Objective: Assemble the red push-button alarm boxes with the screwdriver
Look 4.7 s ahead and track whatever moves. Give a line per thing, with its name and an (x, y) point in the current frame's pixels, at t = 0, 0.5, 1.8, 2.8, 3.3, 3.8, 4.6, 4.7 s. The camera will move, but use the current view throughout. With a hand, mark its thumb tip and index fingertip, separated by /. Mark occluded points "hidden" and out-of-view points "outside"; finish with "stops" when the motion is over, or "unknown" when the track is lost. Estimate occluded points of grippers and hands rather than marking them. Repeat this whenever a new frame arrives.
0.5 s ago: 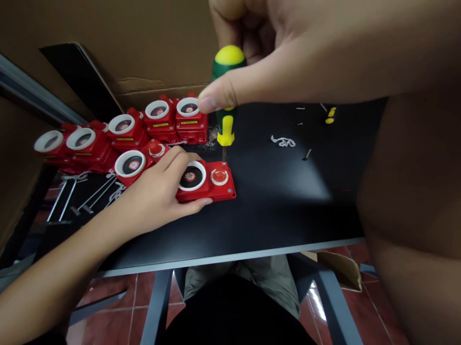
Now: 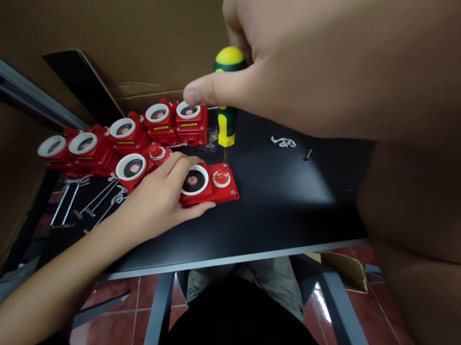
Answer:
green and yellow screwdriver: hidden (222, 108) (221, 111) (226, 112) (228, 112) (312, 10) (301, 155) (307, 145)
red push-button alarm box: (206, 184) (205, 184) (204, 184) (205, 185) (204, 187) (203, 188) (230, 195) (230, 195)
left hand: (209, 200)/(203, 166) (209, 201)/(204, 168) (209, 200)/(203, 169) (209, 200)/(203, 168) (197, 203)/(205, 167) (209, 204)/(192, 150) (208, 192)/(215, 167) (209, 193)/(217, 167)

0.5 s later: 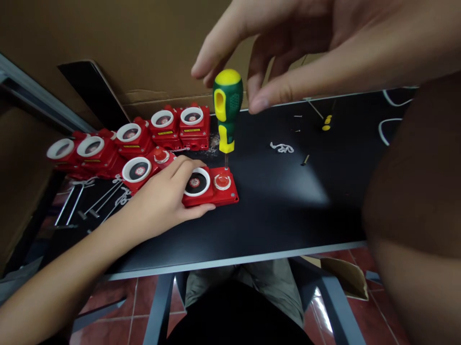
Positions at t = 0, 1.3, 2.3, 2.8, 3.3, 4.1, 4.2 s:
green and yellow screwdriver: (227, 117) (225, 119) (229, 119) (231, 119) (305, 40) (299, 160) (305, 151)
red push-button alarm box: (207, 187) (206, 186) (207, 188) (207, 189) (205, 190) (231, 197) (232, 198)
left hand: (211, 204)/(207, 171) (211, 202)/(206, 172) (211, 202)/(206, 171) (200, 205)/(207, 170) (211, 205)/(196, 154) (209, 194)/(217, 170) (210, 196)/(218, 171)
right hand: (245, 114)/(181, 91) (229, 117)/(204, 93) unknown

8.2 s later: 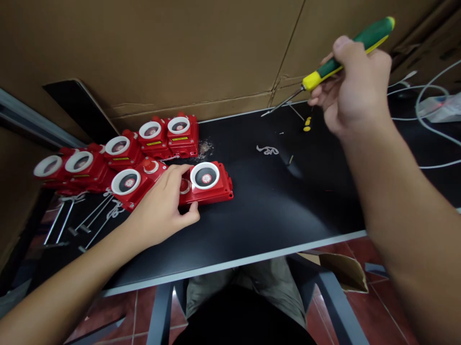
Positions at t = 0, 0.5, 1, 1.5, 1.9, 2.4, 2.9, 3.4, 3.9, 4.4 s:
green and yellow screwdriver: (333, 67) (263, 127) (271, 129) (252, 182) (256, 148) (241, 174) (245, 187) (240, 175) (272, 123) (227, 89)
red push-button alarm box: (202, 184) (202, 192) (203, 194) (204, 194) (204, 194) (204, 194) (203, 195) (198, 201) (198, 202) (193, 198)
small silver screw: (265, 114) (236, 177) (251, 189) hidden hidden hidden hidden (221, 186) (216, 186) (216, 186)
left hand: (193, 201)/(193, 169) (183, 200)/(198, 177) (186, 203)/(199, 180) (186, 204)/(199, 180) (186, 205)/(200, 179) (186, 204)/(200, 179) (188, 207)/(202, 180) (216, 223)/(209, 183) (217, 221)/(209, 189) (211, 214)/(204, 185)
right hand: (328, 49)/(328, 62) (248, 101)/(261, 119) (249, 107)/(265, 128) (250, 200)/(260, 188) (234, 172)/(240, 165) (228, 183)/(233, 181) (235, 191)/(237, 190) (227, 187)/(231, 188) (243, 68)/(266, 140) outside/(217, 106)

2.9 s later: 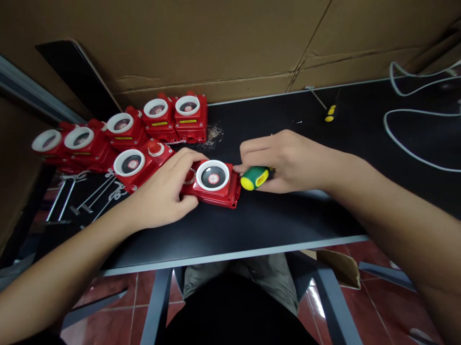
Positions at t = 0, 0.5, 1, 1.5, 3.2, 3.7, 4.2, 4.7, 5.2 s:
green and yellow screwdriver: (256, 177) (252, 164) (313, 96) (269, 33) (244, 112) (232, 113) (226, 113) (222, 113) (223, 115)
red push-button alarm box: (209, 183) (205, 188) (204, 190) (199, 184) stops
small silver screw: hidden (230, 174) (226, 174) (226, 174) (226, 166) (223, 166) stops
left hand: (193, 194)/(208, 166) (223, 213)/(217, 170) (224, 211)/(217, 176) (217, 203)/(212, 172) (214, 201)/(210, 168) (215, 199)/(206, 162) stops
right hand: (244, 180)/(247, 180) (236, 175)/(240, 177) (293, 5)/(296, 120) unknown

